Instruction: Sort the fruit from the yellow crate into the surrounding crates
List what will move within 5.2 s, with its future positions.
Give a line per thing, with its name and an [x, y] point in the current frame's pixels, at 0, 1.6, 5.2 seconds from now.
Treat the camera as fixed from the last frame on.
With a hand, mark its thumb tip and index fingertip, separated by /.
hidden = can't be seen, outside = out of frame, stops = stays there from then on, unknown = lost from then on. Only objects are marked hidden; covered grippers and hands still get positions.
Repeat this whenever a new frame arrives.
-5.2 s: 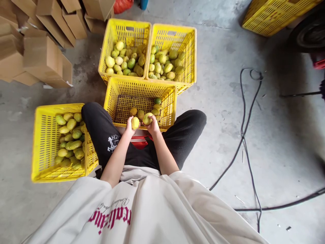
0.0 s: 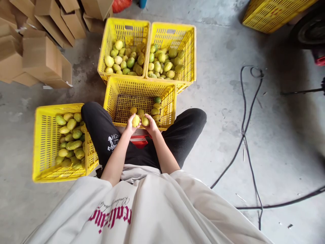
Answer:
left hand: [136, 112]/[138, 115] [131, 113]/[132, 114] [142, 126]/[145, 124]

